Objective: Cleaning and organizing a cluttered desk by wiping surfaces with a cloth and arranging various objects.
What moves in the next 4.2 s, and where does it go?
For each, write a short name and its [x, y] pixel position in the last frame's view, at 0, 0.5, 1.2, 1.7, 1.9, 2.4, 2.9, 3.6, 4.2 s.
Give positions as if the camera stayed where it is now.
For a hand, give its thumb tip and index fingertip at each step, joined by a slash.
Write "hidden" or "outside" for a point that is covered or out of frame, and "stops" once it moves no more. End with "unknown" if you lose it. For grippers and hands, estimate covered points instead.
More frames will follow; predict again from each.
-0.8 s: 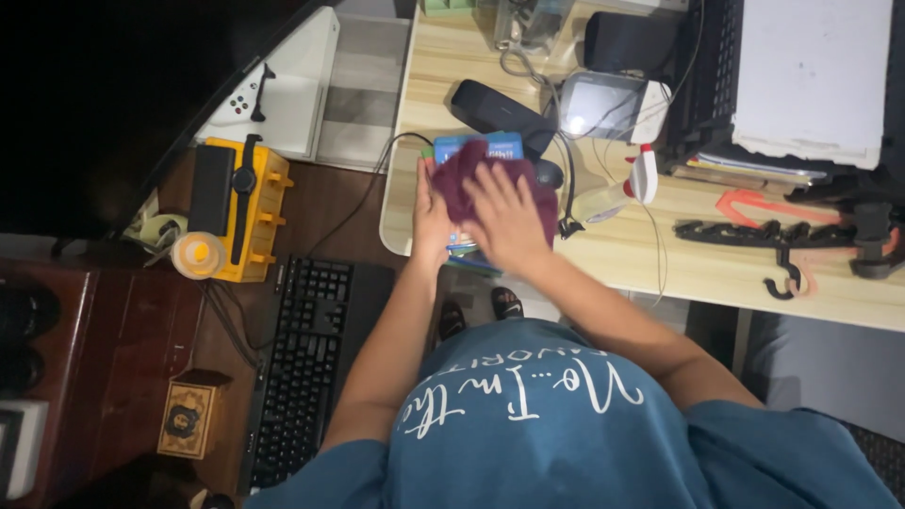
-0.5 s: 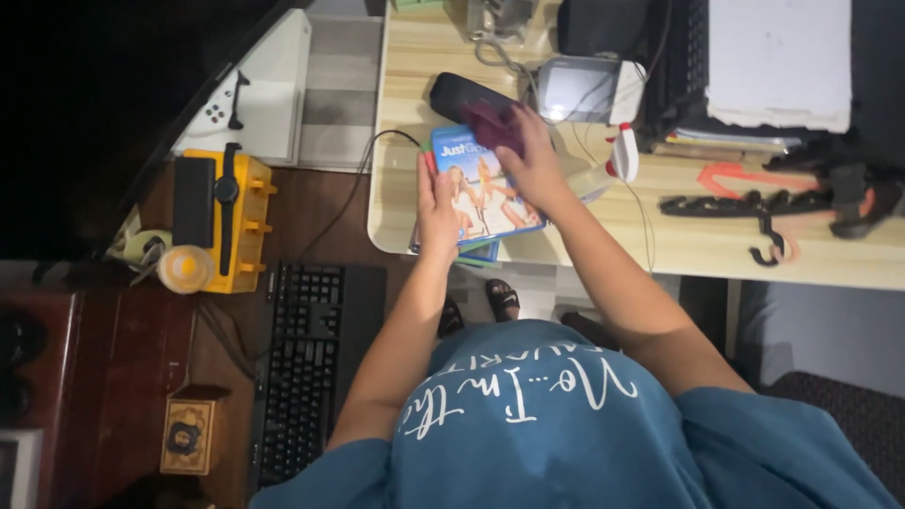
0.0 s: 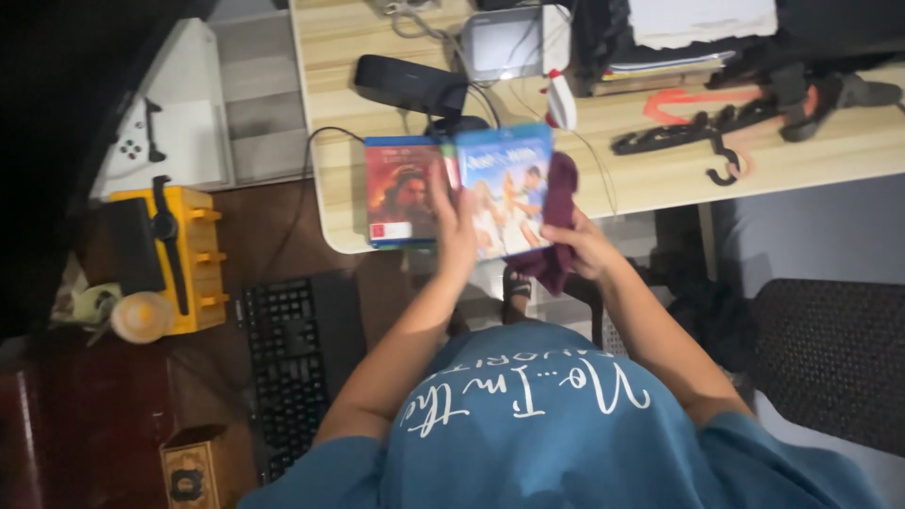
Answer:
maroon cleaning cloth: [557, 226] [625, 236] [586, 246] [439, 201] [403, 197] [405, 183] [435, 188] [469, 227] [504, 147]
light blue Just Go With It Blu-ray case: [506, 191] [587, 201] [580, 173] stops
red The Last Samurai Blu-ray case: [406, 191] [406, 191] [406, 191] [404, 213] [407, 214] [414, 190] [430, 179] [449, 167] [456, 171]
left hand: [465, 192]/[436, 163] [560, 244]/[533, 220] [542, 211]/[537, 194] [399, 227]/[358, 217] [400, 229]/[368, 219] [378, 200]/[376, 185] [393, 191]/[393, 178] [421, 180]/[413, 169] [424, 179]/[414, 168]
right hand: [546, 228]/[542, 195] [611, 234]/[614, 209] [585, 224]/[571, 231] [438, 199]/[446, 162] [410, 223]/[406, 191] [395, 218]/[375, 183] [421, 222]/[408, 182] [484, 146]/[455, 152] [503, 134]/[472, 136]

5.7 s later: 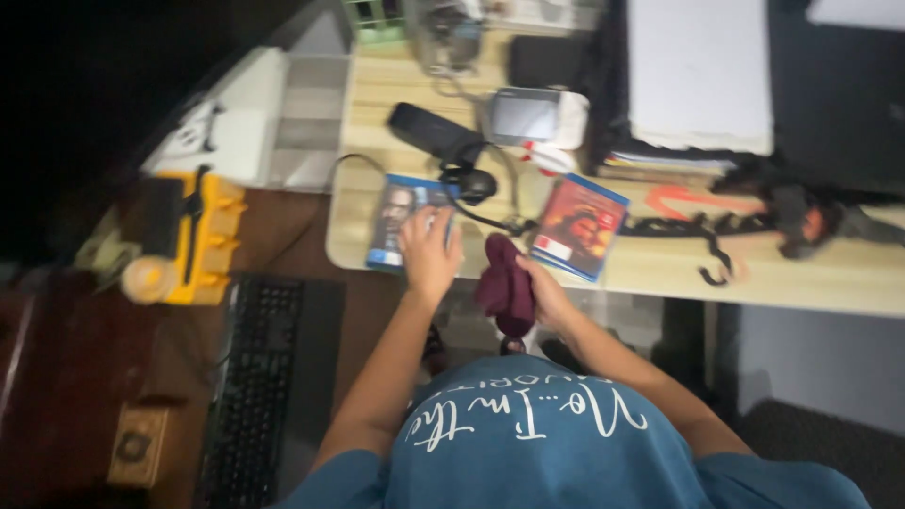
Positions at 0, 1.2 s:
maroon cleaning cloth: [505, 286] [417, 232]
left hand: [460, 233]/[451, 210] [385, 223]/[384, 217]
right hand: [518, 260]/[493, 275] [408, 255]/[402, 226]

